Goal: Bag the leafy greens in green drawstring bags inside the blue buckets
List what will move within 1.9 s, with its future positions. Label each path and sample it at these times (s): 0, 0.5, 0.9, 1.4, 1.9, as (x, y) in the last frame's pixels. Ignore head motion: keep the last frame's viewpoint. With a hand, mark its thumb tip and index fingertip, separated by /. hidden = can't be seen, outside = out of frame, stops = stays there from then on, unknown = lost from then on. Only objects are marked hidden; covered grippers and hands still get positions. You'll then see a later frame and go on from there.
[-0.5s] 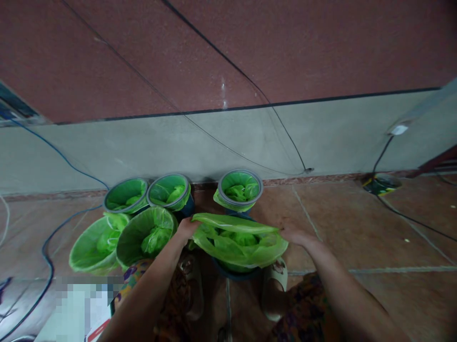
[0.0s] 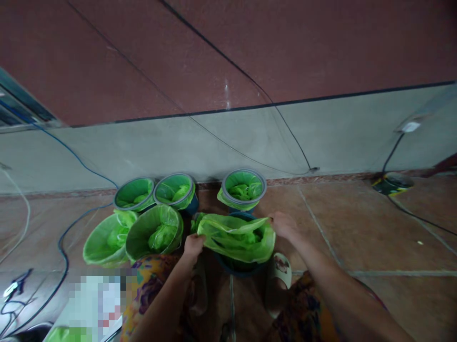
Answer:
left hand: (203, 237)/(206, 239) (190, 232)/(192, 231) (192, 233)/(196, 232) (193, 235)/(197, 234) unknown
right hand: (269, 221)/(267, 225) (288, 219)/(286, 221) (266, 219)/(262, 216) (243, 238)/(242, 240) (241, 230)/(239, 228)

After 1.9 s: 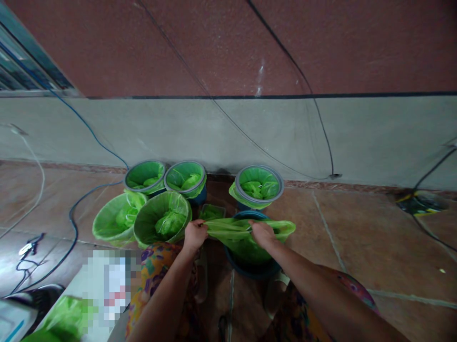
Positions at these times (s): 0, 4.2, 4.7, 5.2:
filled green drawstring bag: (244, 239) (255, 239) (253, 232) (251, 234)
right hand: (253, 229)/(250, 226) (272, 193)/(267, 202) (273, 208)/(278, 216) (275, 217)/(272, 216)

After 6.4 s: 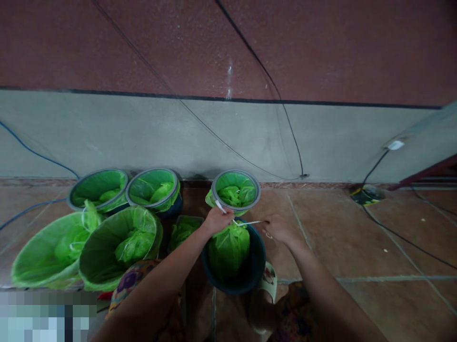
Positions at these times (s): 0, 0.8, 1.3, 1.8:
left hand: (233, 217)/(231, 223) (247, 222)/(246, 227) (243, 226)/(238, 223) (240, 221)/(246, 218)
right hand: (261, 224)/(262, 233) (246, 212)/(240, 221) (243, 227)/(246, 232) (243, 226)/(239, 229)

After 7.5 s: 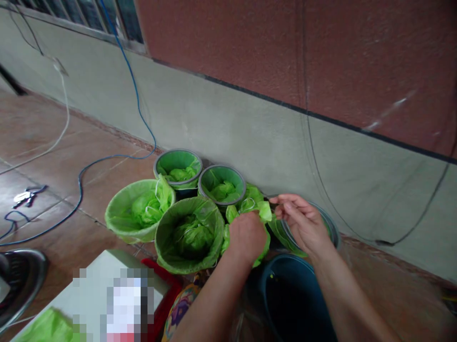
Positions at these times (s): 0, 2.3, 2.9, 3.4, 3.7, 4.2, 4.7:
empty green drawstring bag: (261, 217) (266, 207) (331, 330) outside outside outside outside
left hand: (260, 218)/(261, 216) (308, 247)/(314, 246) outside outside/(287, 332) outside outside (280, 310)/(286, 282)
right hand: (286, 205)/(281, 201) (323, 243)/(310, 245) (368, 341)/(352, 325) outside outside outside outside

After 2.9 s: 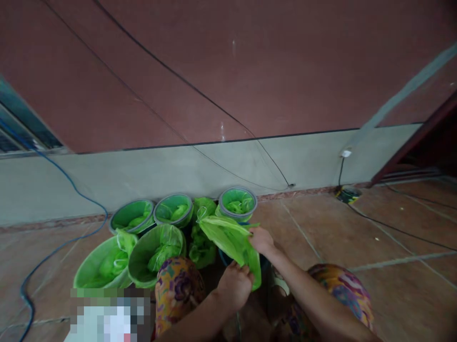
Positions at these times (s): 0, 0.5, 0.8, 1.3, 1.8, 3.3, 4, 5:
empty green drawstring bag: (234, 243) (266, 264) (264, 279) (276, 272) (260, 235) (252, 246) (264, 255) (195, 294)
left hand: (246, 283)/(248, 283) (222, 270)/(218, 260) (260, 265)/(258, 251) (252, 274)/(253, 262) (193, 245)/(194, 232) (233, 255)/(235, 258) (246, 273)/(243, 275) (157, 298)/(158, 292)
right hand: (252, 237)/(249, 236) (298, 241)/(290, 237) (283, 256)/(273, 254) (293, 234)/(283, 227) (327, 247)/(313, 234) (261, 301)/(251, 294) (238, 315)/(237, 306) (221, 264)/(222, 257)

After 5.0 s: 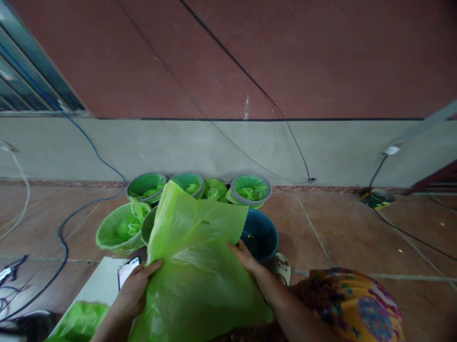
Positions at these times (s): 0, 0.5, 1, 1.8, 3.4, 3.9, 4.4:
empty green drawstring bag: (200, 266) (201, 265) (255, 236) (220, 216) (245, 231) (248, 234) (248, 238)
left hand: (165, 263)/(166, 257) (155, 260)/(161, 258) (186, 218)/(190, 215) (164, 199)/(169, 196) (233, 224)/(230, 200) (242, 221)/(232, 204) (251, 232)/(250, 221)
right hand: (228, 243)/(229, 237) (247, 239)/(246, 239) (341, 232)/(346, 214) (295, 260)/(291, 260) unknown

